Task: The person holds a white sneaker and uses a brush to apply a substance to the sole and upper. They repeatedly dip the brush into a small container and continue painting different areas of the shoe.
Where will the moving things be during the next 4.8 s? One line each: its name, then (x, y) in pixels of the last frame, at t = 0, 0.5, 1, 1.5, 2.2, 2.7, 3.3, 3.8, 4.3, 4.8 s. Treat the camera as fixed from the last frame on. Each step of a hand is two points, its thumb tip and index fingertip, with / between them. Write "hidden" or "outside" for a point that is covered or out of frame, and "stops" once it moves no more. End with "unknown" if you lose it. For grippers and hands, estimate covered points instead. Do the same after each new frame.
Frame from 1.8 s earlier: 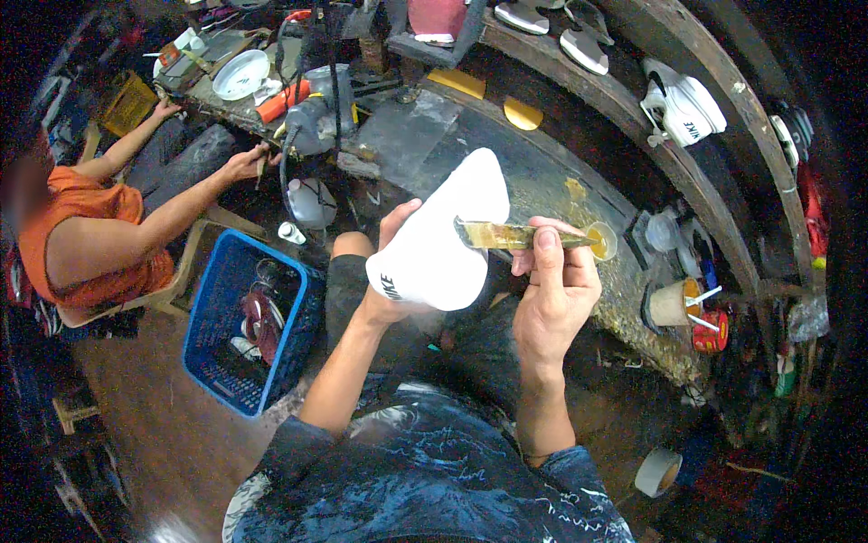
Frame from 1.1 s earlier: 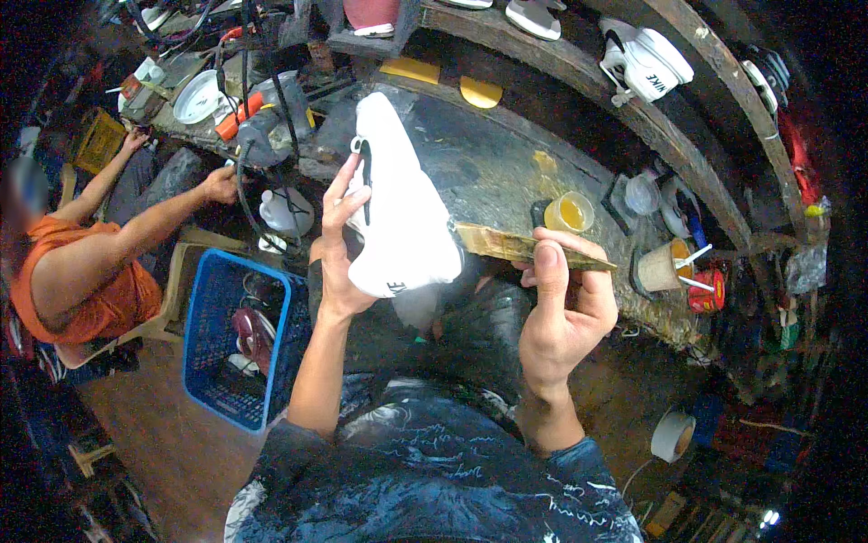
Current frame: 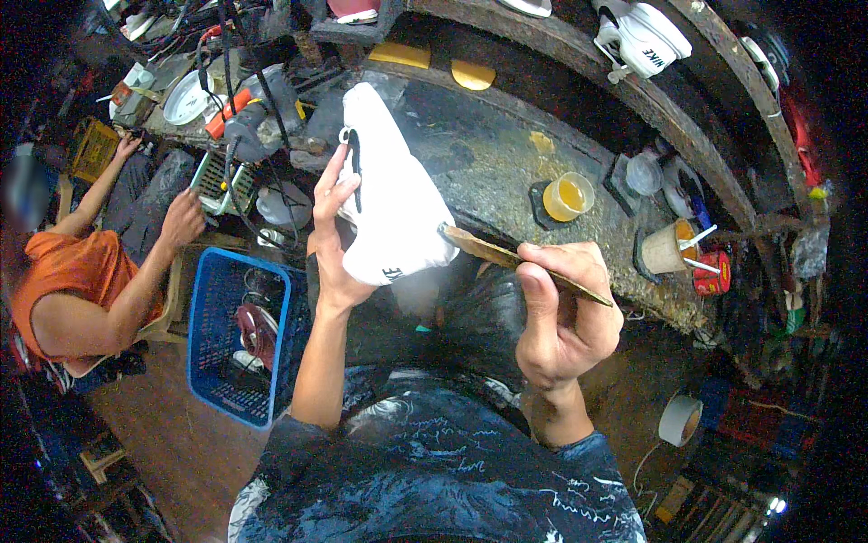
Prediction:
white Nike sneaker: (393, 197) (396, 199) (398, 198) (401, 196) (409, 200) (416, 206) (406, 215) (386, 212) (405, 235) (389, 228)
flat wooden glue brush: (525, 265) (523, 274) (521, 277) (524, 280) (535, 272) (542, 267) (548, 219) (502, 230) (493, 203) (498, 226)
left hand: (406, 229)/(356, 176) (415, 240)/(358, 176) (424, 265)/(361, 174) (428, 259)/(365, 168) (419, 237)/(377, 180) (422, 245)/(381, 188) (410, 260)/(361, 190) (325, 242)/(371, 196) (375, 252)/(389, 204) (409, 278)/(377, 217)
right hand: (518, 264)/(533, 249) (515, 277)/(529, 260) (512, 285)/(528, 273) (506, 296)/(526, 280) (525, 288)/(538, 268) (532, 276)/(548, 256) (553, 223)/(558, 210) (534, 222)/(516, 212) (502, 202)/(500, 190) (508, 227)/(507, 214)

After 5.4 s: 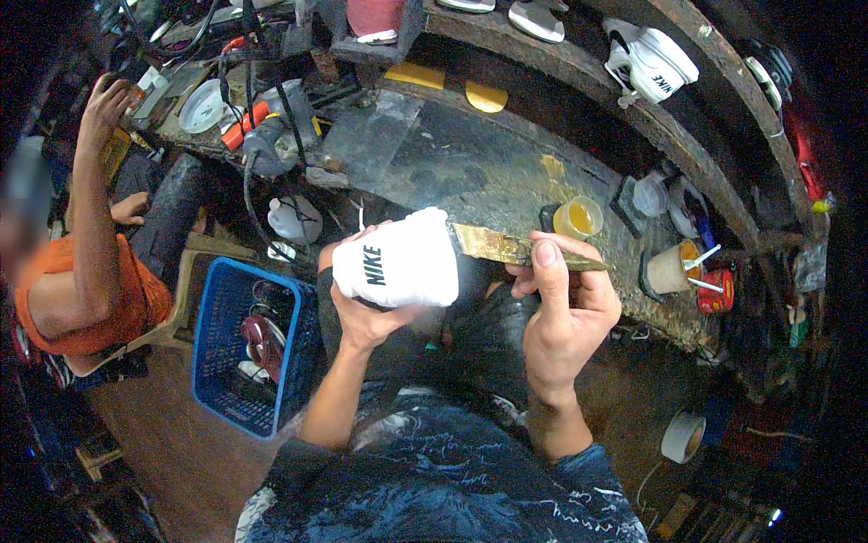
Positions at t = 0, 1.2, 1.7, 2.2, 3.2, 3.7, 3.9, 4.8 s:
white Nike sneaker: (399, 261) (396, 262) (396, 260) (397, 256) (400, 251) (400, 250) (400, 250) (412, 238)
flat wooden glue brush: (526, 251) (530, 263) (532, 270) (533, 273) (530, 288) (527, 296) (543, 273) (537, 260)
left hand: (421, 305)/(372, 234) (410, 307)/(359, 240) (410, 309)/(364, 246) (414, 308)/(372, 248) (416, 303)/(375, 238) (416, 298)/(375, 238) (416, 297)/(380, 235) (429, 284)/(388, 232)
right hand: (541, 246)/(538, 236) (532, 266)/(535, 250) (531, 273)/(538, 257) (529, 277)/(538, 260) (524, 301)/(533, 280) (511, 311)/(531, 291) (552, 270)/(553, 260) (531, 259)/(543, 246)

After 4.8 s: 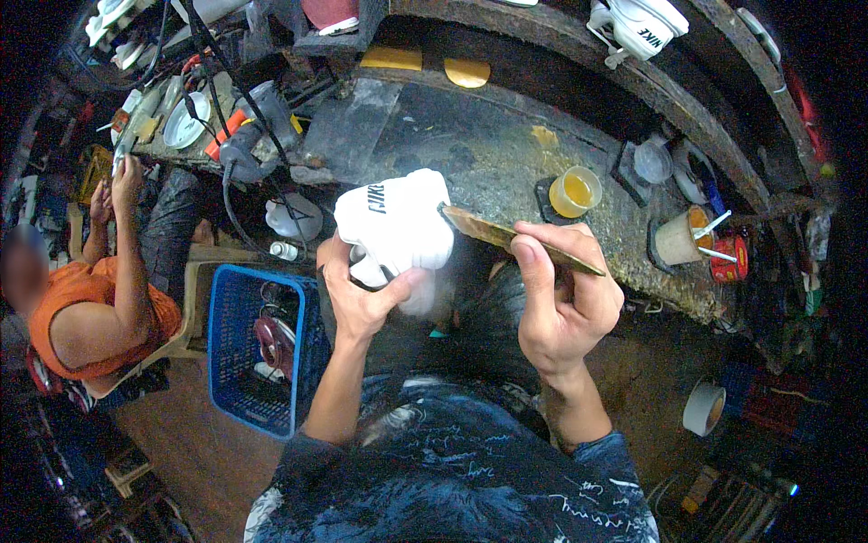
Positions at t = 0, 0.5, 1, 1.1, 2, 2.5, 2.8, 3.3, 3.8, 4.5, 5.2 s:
white Nike sneaker: (397, 228) (395, 228) (385, 236) (389, 243) (401, 249) (418, 270) (415, 268) (409, 260) (405, 252) stops
flat wooden glue brush: (522, 243) (510, 259) (634, 191) (617, 185) (598, 227) (507, 184) (521, 171) (534, 169) (519, 191) (525, 206) (523, 219)
left hand: (418, 274)/(373, 225) (419, 270)/(374, 219) (345, 234)/(345, 209) (331, 234)/(353, 208) (342, 232)/(388, 219) (362, 255)/(416, 241) (369, 263)/(403, 225) (386, 279)/(387, 216) (396, 278)/(377, 214) (406, 274)/(369, 210) (401, 269)/(377, 211)
right hand: (516, 242)/(527, 227) (506, 267)/(516, 248) (631, 192)/(631, 191) (627, 178)/(625, 178) (624, 214)/(613, 215) (515, 180)/(513, 169) (529, 173)/(529, 160) (544, 169)/(540, 158) (536, 188)/(528, 176) (527, 204)/(533, 193) (519, 221)/(531, 207)

